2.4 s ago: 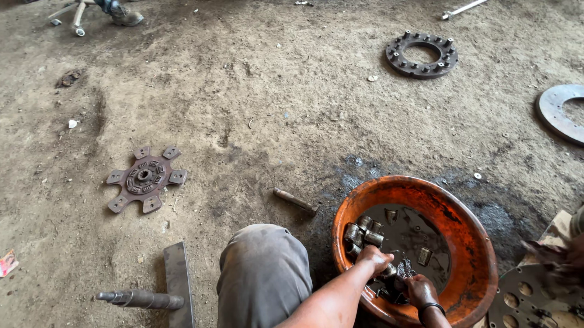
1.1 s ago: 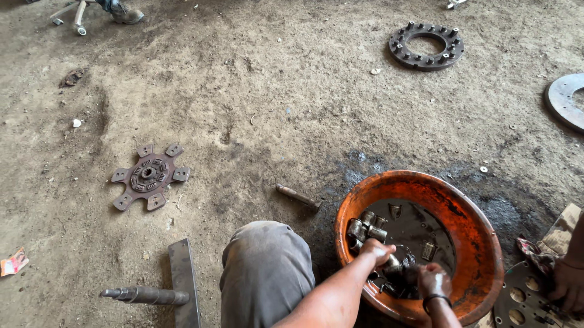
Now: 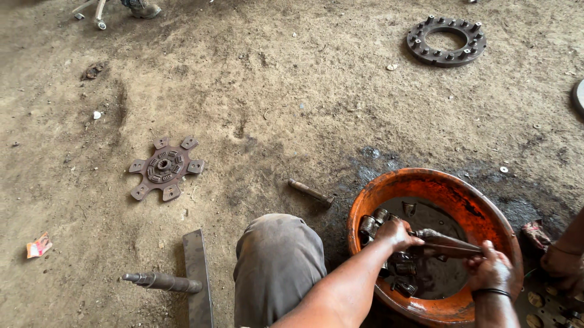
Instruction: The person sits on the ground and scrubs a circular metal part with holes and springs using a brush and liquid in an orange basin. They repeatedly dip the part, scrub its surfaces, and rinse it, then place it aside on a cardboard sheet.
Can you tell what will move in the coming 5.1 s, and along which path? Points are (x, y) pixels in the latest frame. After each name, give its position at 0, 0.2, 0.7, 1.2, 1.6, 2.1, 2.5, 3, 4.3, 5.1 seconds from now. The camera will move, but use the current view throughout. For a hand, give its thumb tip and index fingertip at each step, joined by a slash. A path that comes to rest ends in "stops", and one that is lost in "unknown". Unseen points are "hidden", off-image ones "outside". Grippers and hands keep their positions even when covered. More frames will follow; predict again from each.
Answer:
dark oily rag: (444, 243) (440, 247) (419, 265) (435, 252) (414, 236) (425, 248) (427, 242) (412, 257) (414, 255) (409, 258)
left hand: (420, 243)/(408, 233) (415, 235)/(406, 229) (435, 260)/(431, 252) (410, 224)/(403, 226) (418, 218)/(410, 226) (444, 227)/(437, 226) (444, 219)/(441, 217) (437, 234)/(427, 230) (433, 239)/(427, 236) (426, 243)/(416, 243)
right hand: (485, 239)/(484, 246) (475, 248)/(481, 256) (424, 253)/(419, 250) (466, 247)/(457, 239) (410, 245)/(418, 239) (414, 254)/(416, 253) (429, 244)/(431, 246) (408, 260)/(408, 259) (416, 265)/(416, 263) (407, 267)/(408, 269)

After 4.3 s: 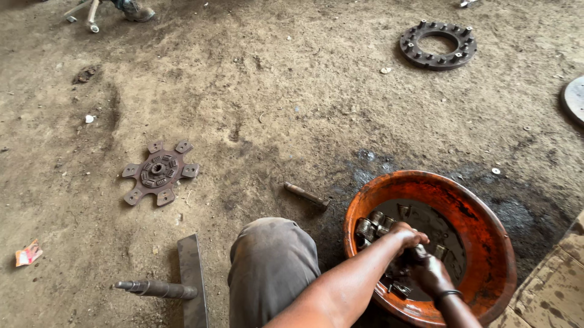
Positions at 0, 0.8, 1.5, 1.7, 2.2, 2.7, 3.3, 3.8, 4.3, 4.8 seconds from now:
dark oily rag: (411, 257) (406, 261) (406, 259) (407, 264) (416, 252) (414, 255) (401, 271) (410, 258) (420, 247) (415, 254)
left hand: (429, 240)/(423, 238) (422, 245)/(413, 245) (421, 237)/(419, 240) (428, 246)/(416, 244) (428, 230)/(432, 230) (422, 239)/(423, 243) (418, 251)/(410, 247) (429, 238)/(421, 236) (436, 225)/(435, 225) (431, 231)/(421, 231)
right hand: (412, 267)/(413, 265) (404, 269)/(405, 271) (412, 263)/(408, 267) (401, 273)/(407, 275) (418, 257)/(413, 259) (413, 265)/(408, 259) (396, 271)/(404, 271) (404, 263)/(408, 253) (423, 251)/(418, 246) (410, 256)/(408, 250)

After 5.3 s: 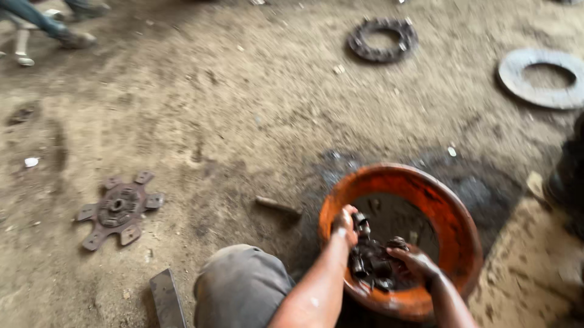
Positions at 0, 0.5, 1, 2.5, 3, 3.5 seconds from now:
dark oily rag: (388, 254) (390, 248) (392, 261) (401, 260) (399, 275) (399, 275)
small cylindrical metal sleeve: (360, 222) (358, 207) (359, 240) (361, 225) hidden hidden
left hand: (355, 207)/(357, 211) (351, 196)/(355, 199) (367, 230)/(357, 231) (373, 233)/(363, 223) (362, 234)/(364, 239) (398, 213)/(404, 216)
right hand: (391, 228)/(387, 226) (390, 276)/(398, 267) (391, 268)/(397, 260) (405, 246)/(408, 241) (390, 239)/(393, 239) (411, 231)/(412, 236)

